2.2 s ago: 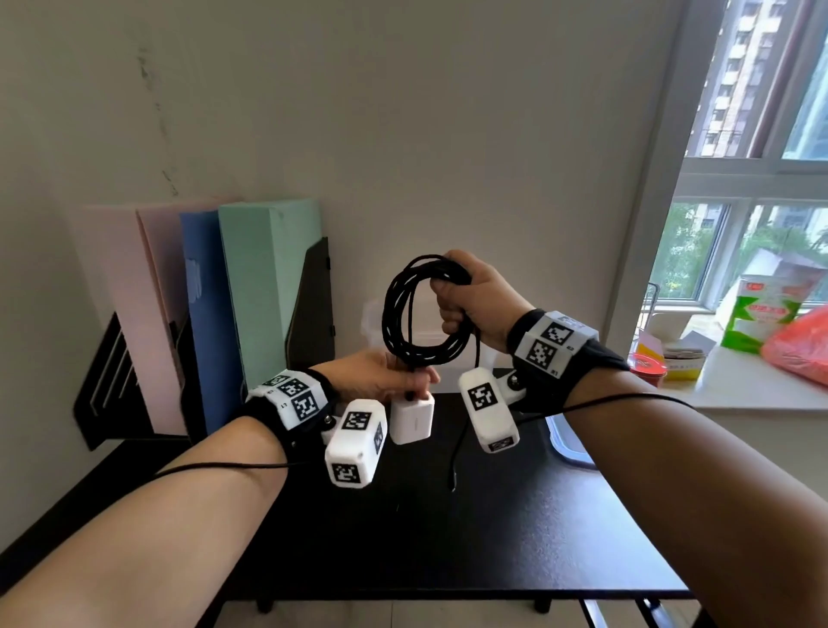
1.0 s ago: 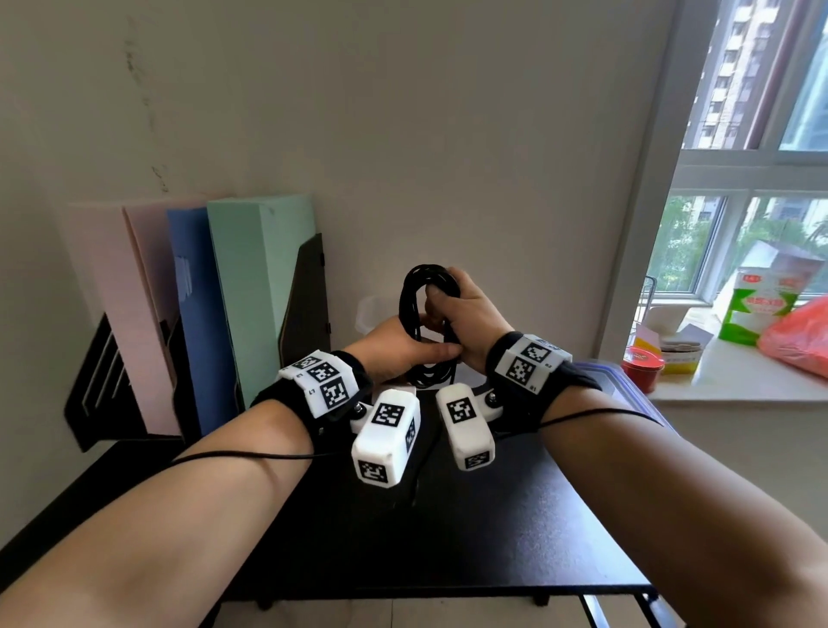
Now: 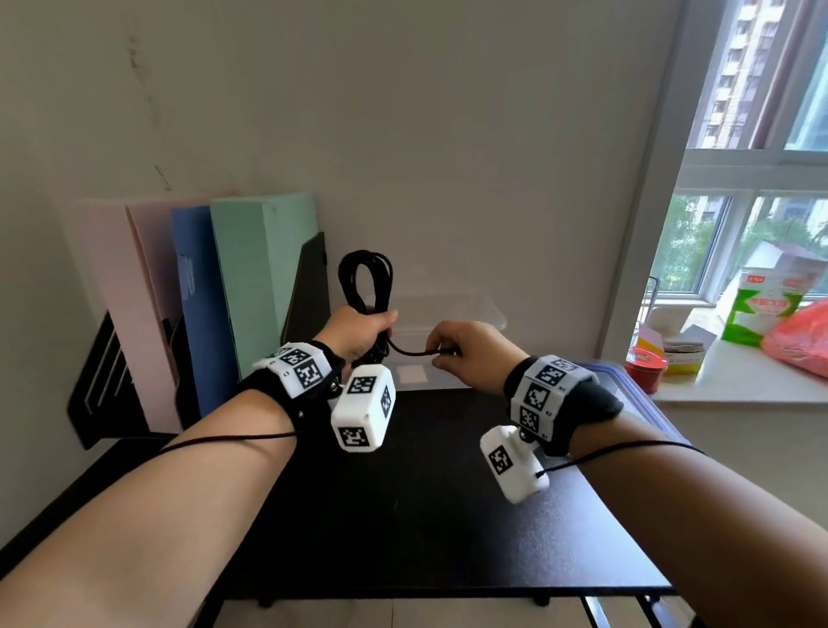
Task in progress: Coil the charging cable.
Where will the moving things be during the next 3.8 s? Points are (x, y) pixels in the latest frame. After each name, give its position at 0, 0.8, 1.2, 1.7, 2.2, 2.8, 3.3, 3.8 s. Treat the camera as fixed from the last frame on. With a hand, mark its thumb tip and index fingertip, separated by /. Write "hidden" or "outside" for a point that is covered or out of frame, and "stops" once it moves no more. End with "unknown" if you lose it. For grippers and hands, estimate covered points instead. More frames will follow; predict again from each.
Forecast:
black charging cable: (367, 304) (439, 357) (431, 331) (422, 333) (423, 337) (423, 333) (424, 333) (428, 338)
white charger: hidden hidden hidden hidden hidden hidden (402, 435) (418, 451)
left hand: (398, 310)/(393, 332) (436, 393)/(439, 383) (450, 358)/(448, 352) (443, 348)/(441, 354) (443, 356)/(441, 355) (435, 356)/(448, 340) (435, 359)/(443, 359) (434, 363)/(447, 360)
right hand: (434, 354)/(427, 348) (429, 315)/(423, 315) (446, 306)/(439, 298) (449, 290)/(425, 307) (422, 326)/(420, 319) (425, 341)/(443, 302) (425, 336)/(430, 287) (430, 330)/(433, 299)

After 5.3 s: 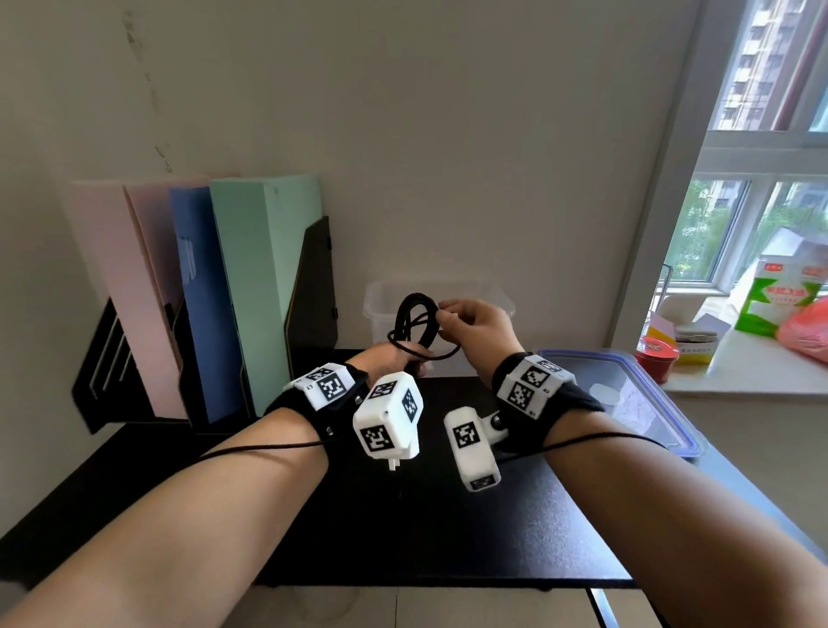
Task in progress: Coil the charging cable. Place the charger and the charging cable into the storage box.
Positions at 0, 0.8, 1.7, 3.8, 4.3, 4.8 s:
black charging cable: (417, 330) (433, 321) (438, 317) hidden hidden (454, 352)
white charger: (396, 456) hidden (417, 433) hidden hidden (409, 358)
left hand: (433, 354)/(424, 357) (445, 347)/(436, 359) (449, 354)/(449, 352) unknown
right hand: (438, 312)/(437, 314) (501, 288)/(501, 291) (428, 306)/(441, 303) unknown

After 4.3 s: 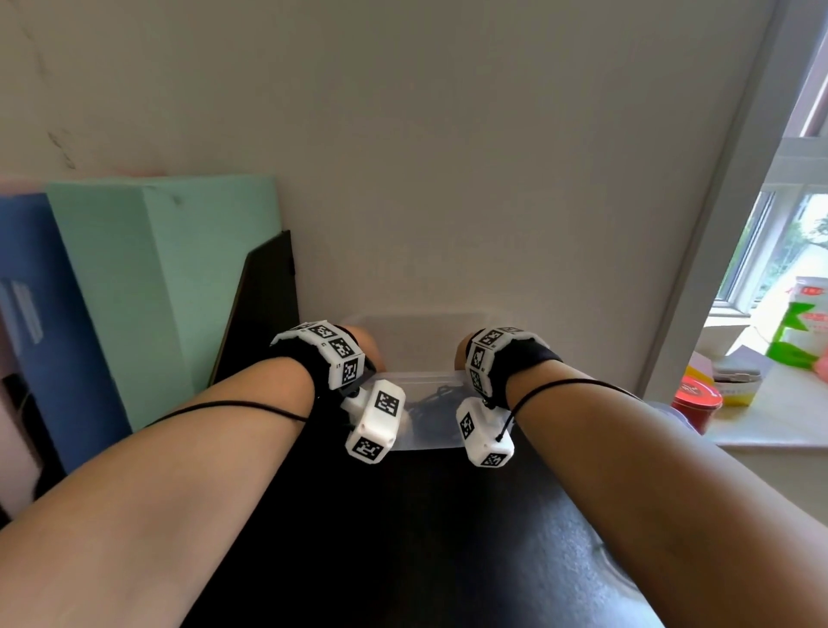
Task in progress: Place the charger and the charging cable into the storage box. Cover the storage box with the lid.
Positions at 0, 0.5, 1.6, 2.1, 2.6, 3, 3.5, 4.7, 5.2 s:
clear lid with blue rim: (760, 540) (760, 540) (719, 517) (756, 527) outside (770, 341) (490, 224) (447, 338) (445, 342)

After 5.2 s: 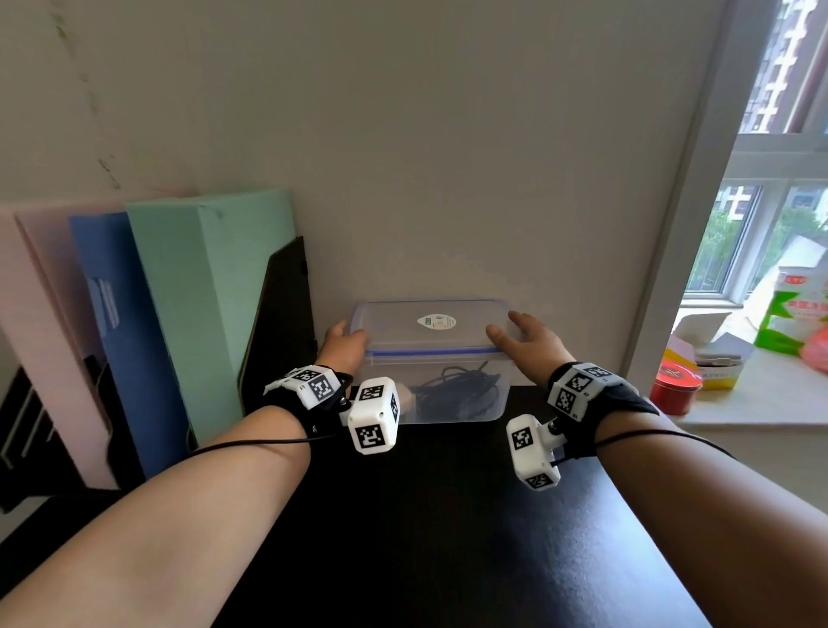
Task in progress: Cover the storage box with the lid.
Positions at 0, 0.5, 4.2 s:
left hand: (368, 333)/(375, 324) (370, 337)/(372, 339) (350, 307)/(352, 342)
right hand: (486, 328)/(509, 311) (526, 332)/(522, 332) (552, 323)/(516, 342)

